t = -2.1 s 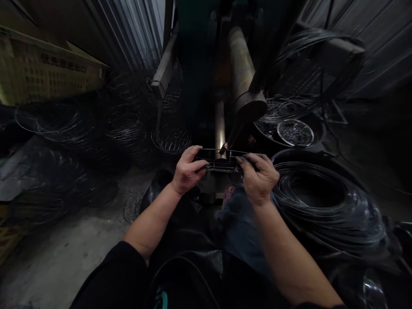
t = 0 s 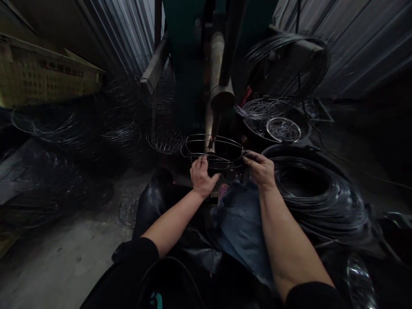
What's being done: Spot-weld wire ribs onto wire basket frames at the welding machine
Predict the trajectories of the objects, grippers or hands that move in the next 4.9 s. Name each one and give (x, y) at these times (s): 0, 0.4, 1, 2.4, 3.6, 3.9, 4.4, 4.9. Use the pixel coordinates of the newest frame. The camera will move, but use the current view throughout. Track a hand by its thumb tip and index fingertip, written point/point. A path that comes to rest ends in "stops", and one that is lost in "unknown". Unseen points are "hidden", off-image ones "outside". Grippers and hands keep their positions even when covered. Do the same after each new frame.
round wire basket frame: (213, 153) (216, 155) (215, 162) (213, 159) (213, 161) (210, 157) (210, 156) (213, 158)
left hand: (218, 173)/(207, 157) (215, 170)/(209, 157) (215, 173)/(207, 156) (215, 171)/(206, 155) (211, 169)/(209, 163) (207, 163)/(205, 161) stops
right hand: (243, 159)/(246, 156) (244, 167)/(249, 164) (234, 182)/(236, 178) (232, 177)/(232, 175) (234, 177)/(239, 170) (226, 164)/(224, 165) (224, 152)/(224, 155) (238, 178)/(239, 175)

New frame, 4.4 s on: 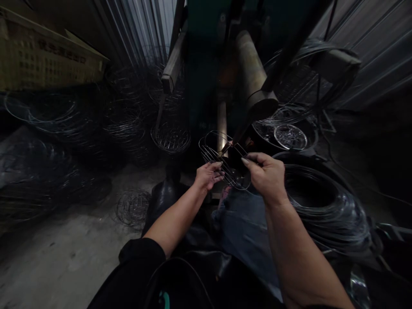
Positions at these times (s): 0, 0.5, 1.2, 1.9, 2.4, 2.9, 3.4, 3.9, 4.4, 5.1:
left hand: (222, 163)/(218, 165) (219, 164)/(217, 167) (213, 159)/(221, 166) (226, 180)/(221, 161) (228, 178)/(219, 159) (229, 172)/(219, 153) (226, 172)/(214, 156) (221, 171)/(213, 158) (220, 170)/(210, 160) (223, 165)/(215, 156)
right hand: (243, 159)/(241, 162) (255, 186)/(256, 183) (243, 162)/(240, 163) (254, 187)/(254, 181) (250, 177)/(246, 175) (239, 161)/(238, 159) (250, 177)/(247, 173) (241, 170)/(238, 169) (240, 169)/(239, 165) (240, 158)/(235, 158)

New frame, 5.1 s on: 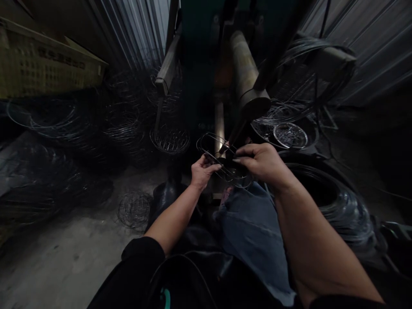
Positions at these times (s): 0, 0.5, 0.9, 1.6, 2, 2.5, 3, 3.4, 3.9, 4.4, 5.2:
left hand: (221, 166)/(213, 157) (222, 166)/(216, 159) (212, 164)/(211, 164) (210, 162)/(211, 164) (209, 163)/(211, 167) (209, 162)/(210, 165) (212, 160)/(209, 158) (215, 157)/(212, 159) (216, 157)/(212, 159) (213, 160)/(216, 164) (211, 160)/(218, 166)
right hand: (237, 159)/(232, 159) (245, 162)/(245, 157) (237, 164)/(238, 159) (229, 160)/(232, 155) (258, 168)/(260, 165) (245, 168)/(242, 165) (240, 166)/(241, 161) (244, 165)/(245, 160) (245, 164)/(245, 160) (250, 178)/(250, 171) (239, 157)/(242, 150)

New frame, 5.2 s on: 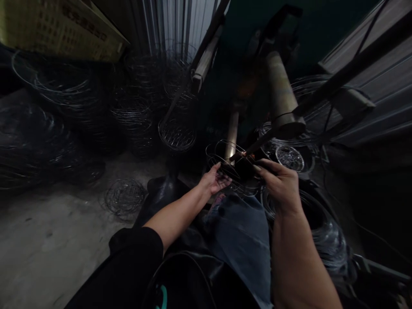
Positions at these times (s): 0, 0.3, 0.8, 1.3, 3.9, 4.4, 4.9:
round wire basket frame: (234, 167) (233, 170) (231, 172) (233, 194) hidden hidden hidden
round wire basket frame: (125, 197) (125, 197) (125, 197) (125, 197) (124, 199) (122, 197) (135, 172)
left hand: (218, 164)/(225, 171) (219, 165)/(225, 173) (219, 165)/(222, 173) (226, 193)/(218, 197) (139, 214)/(127, 207) (137, 192)/(135, 191) (134, 196)/(143, 185)
right hand: (254, 167)/(257, 161) (254, 168)/(256, 161) (259, 173)/(262, 166) (231, 219)/(230, 202) unknown

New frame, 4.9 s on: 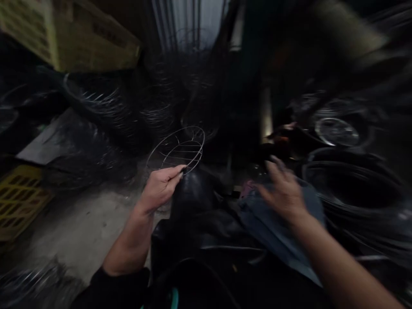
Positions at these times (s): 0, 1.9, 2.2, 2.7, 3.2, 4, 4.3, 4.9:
round wire basket frame: (176, 156) (261, 194) (261, 194) (261, 194) (261, 194) (261, 167) (271, 152) (276, 148)
thin wire ring: hidden hidden outside (406, 265) (389, 250) (294, 176) (294, 156) (284, 148)
left hand: (183, 176)/(187, 166) (380, 238)/(352, 220) (345, 198)/(351, 204) (338, 218)/(336, 208) (334, 233)/(338, 226) (237, 168)/(243, 144) (246, 153)/(257, 142) (254, 148)/(259, 143)
right hand: (257, 182)/(262, 163) outside outside outside outside (296, 155)/(290, 153) (312, 144)/(306, 142) (311, 137)/(312, 140)

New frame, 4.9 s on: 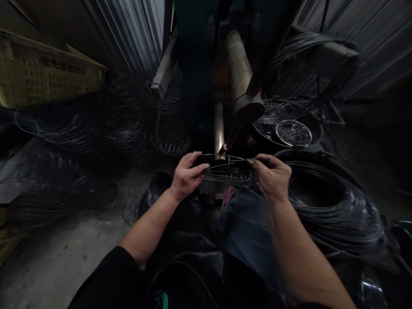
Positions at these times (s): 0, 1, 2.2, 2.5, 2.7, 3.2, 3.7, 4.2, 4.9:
round wire basket frame: (225, 169) (223, 159) (227, 163) (225, 167) (224, 165) (224, 161) (227, 164) (226, 166) (223, 164)
thin wire ring: (229, 170) (224, 159) (227, 166) (225, 170) (224, 168) (223, 163) (226, 166) (227, 167) (224, 166)
left hand: (204, 172)/(208, 166) (205, 163)/(206, 157) (229, 180)/(216, 161) (226, 179)/(213, 160) (225, 178)/(212, 160) (224, 172)/(212, 155) (226, 175)/(213, 156) (226, 174)/(213, 155) (223, 172)/(212, 158)
right hand: (248, 159)/(252, 159) (245, 150)/(250, 153) (254, 179)/(257, 175) (249, 179)/(246, 176) (244, 176)/(241, 175) (239, 165)/(237, 164) (256, 183)/(257, 177) (254, 191)/(250, 189) (244, 179)/(239, 179)

